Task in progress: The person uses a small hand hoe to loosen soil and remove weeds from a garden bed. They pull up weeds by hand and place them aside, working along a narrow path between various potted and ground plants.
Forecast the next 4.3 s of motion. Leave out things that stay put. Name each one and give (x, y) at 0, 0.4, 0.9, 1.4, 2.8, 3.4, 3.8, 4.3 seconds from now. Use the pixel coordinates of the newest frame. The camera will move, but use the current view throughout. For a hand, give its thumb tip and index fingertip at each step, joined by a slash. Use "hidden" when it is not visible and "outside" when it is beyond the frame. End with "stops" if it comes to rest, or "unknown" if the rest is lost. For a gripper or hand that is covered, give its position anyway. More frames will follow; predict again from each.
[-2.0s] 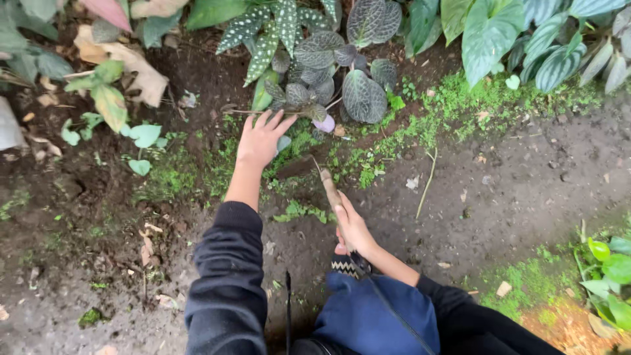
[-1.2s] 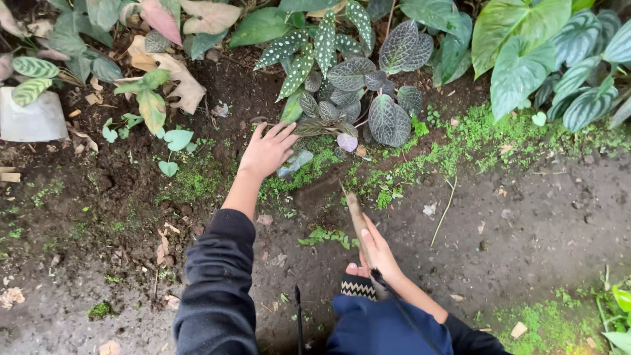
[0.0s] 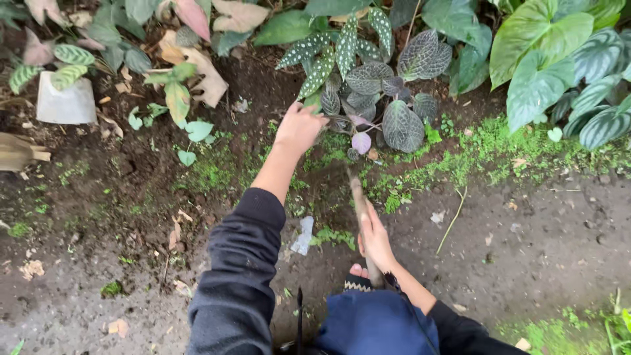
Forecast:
small hand hoe with wooden handle: (360, 202) (334, 186) (298, 197) (324, 209) (346, 196) (408, 226) (448, 228) (448, 227)
left hand: (314, 128)/(323, 122) (306, 126)/(319, 121) (228, 166)/(226, 160) (204, 225)/(211, 233) (268, 208)/(265, 193) (295, 218)/(281, 201) (326, 232)/(312, 203) (327, 244)/(323, 211)
right hand: (361, 212)/(363, 197) (340, 202)/(339, 186) (321, 214)/(320, 195) (333, 211)/(332, 193) (352, 200)/(351, 186) (421, 238)/(412, 233) (461, 215)/(473, 206) (343, 217)/(345, 194)

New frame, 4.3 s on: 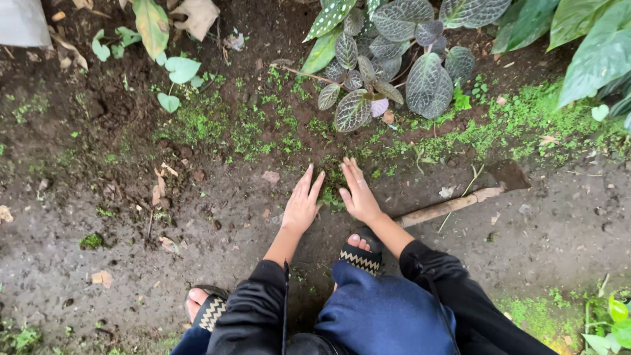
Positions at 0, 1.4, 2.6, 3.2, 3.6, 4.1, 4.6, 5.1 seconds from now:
clump of leafy green weeds: (332, 197) (290, 157) (182, 219) (218, 216) (225, 221) hidden hidden hidden
thin green weed sprig: (421, 158) (421, 158) (421, 158) (421, 158) (421, 158) (421, 158) (497, 136) (376, 173)
left hand: (322, 206)/(322, 171) (260, 190)/(256, 172) (166, 207)/(167, 201) (230, 187)/(235, 176) (211, 195)/(216, 188) outside (227, 185)/(212, 173) (283, 204)/(264, 184)
right hand: (344, 180)/(348, 155) (288, 161)/(289, 159) (325, 213)/(316, 200) (253, 191)/(250, 186) (238, 232)/(223, 202) (412, 161)/(429, 152) (486, 131)/(492, 126) (375, 168)/(377, 165)

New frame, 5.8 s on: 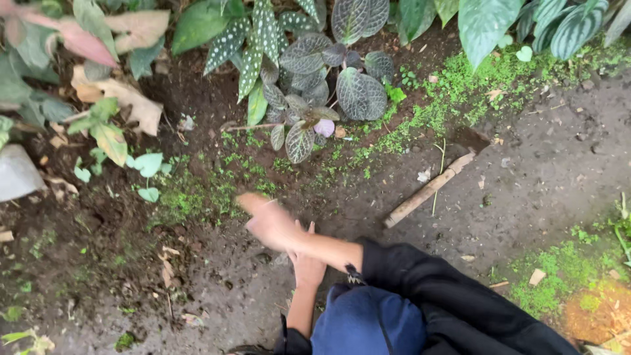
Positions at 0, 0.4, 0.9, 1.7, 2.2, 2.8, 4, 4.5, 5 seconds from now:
small hand hoe with wooden handle: (439, 182) (439, 182) (455, 179) (509, 117) (486, 120) (443, 151) (439, 122) (492, 150) (509, 158)
left hand: (329, 242)/(311, 223) (330, 242)/(311, 219) (323, 241)/(304, 214) (323, 242)/(303, 216) (329, 244)/(307, 217) (322, 246)/(303, 220) (327, 250)/(308, 220) (320, 250)/(300, 220) (321, 253)/(302, 223)
right hand: (261, 226)/(247, 207) (422, 183)/(451, 186) (431, 174)/(427, 177) (494, 117)/(521, 118) (452, 126)/(475, 119) (425, 154)/(449, 140) (424, 140)/(449, 121) (488, 146)/(514, 148) (477, 163)/(502, 162)

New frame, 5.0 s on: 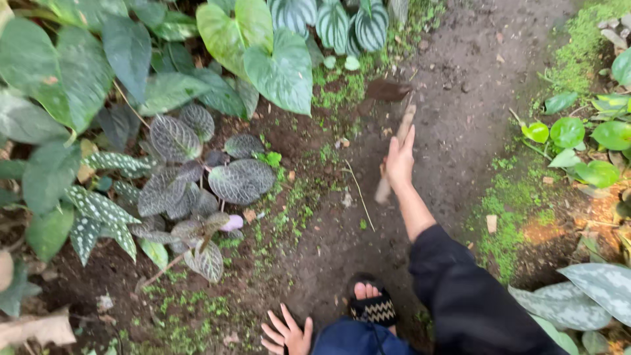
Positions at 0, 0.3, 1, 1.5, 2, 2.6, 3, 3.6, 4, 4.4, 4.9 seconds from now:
small hand hoe with wooden handle: (402, 136) (378, 162) (357, 202) (395, 170) stops
small bunch of weeds and stems: hidden hidden hidden hidden (270, 251) (270, 251) (270, 251) (270, 251) (232, 317) (233, 300) (206, 313)
left hand: (313, 310)/(280, 296) (315, 315)/(283, 301) (314, 310)/(283, 297) (313, 288)/(288, 273) (311, 288)/(284, 277) (306, 298)/(277, 290) (305, 308)/(276, 305) (305, 310)/(276, 305) (293, 312)/(267, 310) (263, 312)/(242, 312) (244, 296)/(261, 254)
right hand: (384, 152)/(404, 138) (365, 176)/(379, 156) (359, 216)/(366, 193) (327, 173)/(339, 153) (311, 212)/(318, 189) (265, 233)/(249, 218) (288, 228)/(276, 212) (287, 279)/(263, 255) (275, 294)/(257, 287) (270, 260)/(264, 258) (230, 272)/(229, 263)

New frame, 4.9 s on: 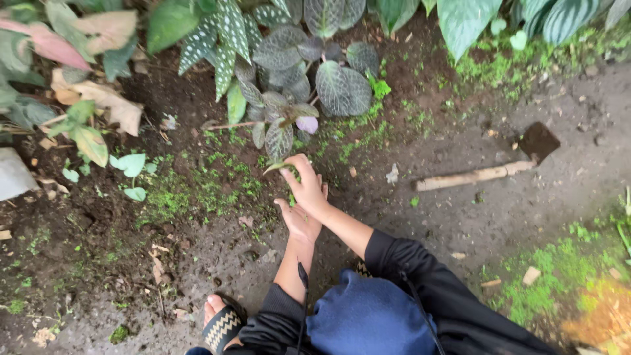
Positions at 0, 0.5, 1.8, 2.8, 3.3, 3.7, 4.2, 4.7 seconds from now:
small hand hoe with wooden handle: (484, 175) (484, 175) (484, 175) (484, 175) (484, 175) (473, 171) (488, 140) (560, 266)
small bunch of weeds and stems: (287, 175) (174, 194) hidden hidden hidden hidden hidden hidden
left hand: (271, 199)/(305, 173) (214, 153)/(245, 129) outside outside/(31, 242) (110, 117)/(148, 124) (290, 155)/(297, 158) (301, 147)/(314, 156) (322, 163)/(321, 156)
right hand: (280, 169)/(283, 161) (227, 165)/(219, 156) outside outside (421, 135)/(430, 127) (422, 166)/(453, 178) (441, 144)/(477, 146) (520, 260)/(553, 272)

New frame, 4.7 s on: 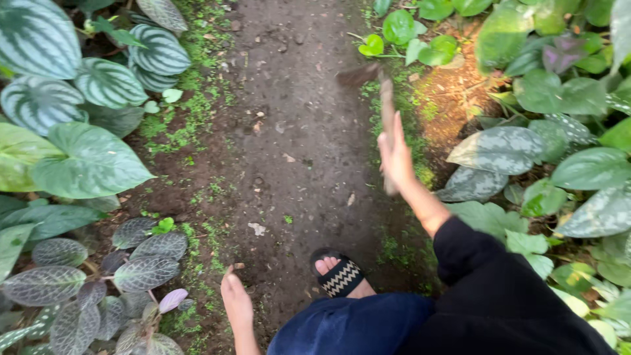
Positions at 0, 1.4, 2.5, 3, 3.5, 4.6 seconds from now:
small hand hoe with wooden handle: (387, 118) (448, 235) (435, 225) (419, 235) (457, 282) (352, 266)
left hand: (230, 273)/(229, 264) (301, 271)/(275, 257) (298, 316)/(260, 294) (207, 293)/(202, 273) (271, 235)/(267, 217) (431, 221)/(448, 204)
right hand: (379, 138)/(400, 114) (439, 254)/(464, 235) (418, 241)/(436, 226) (406, 237)/(427, 211) (435, 294)/(467, 282) (336, 289)/(357, 270)

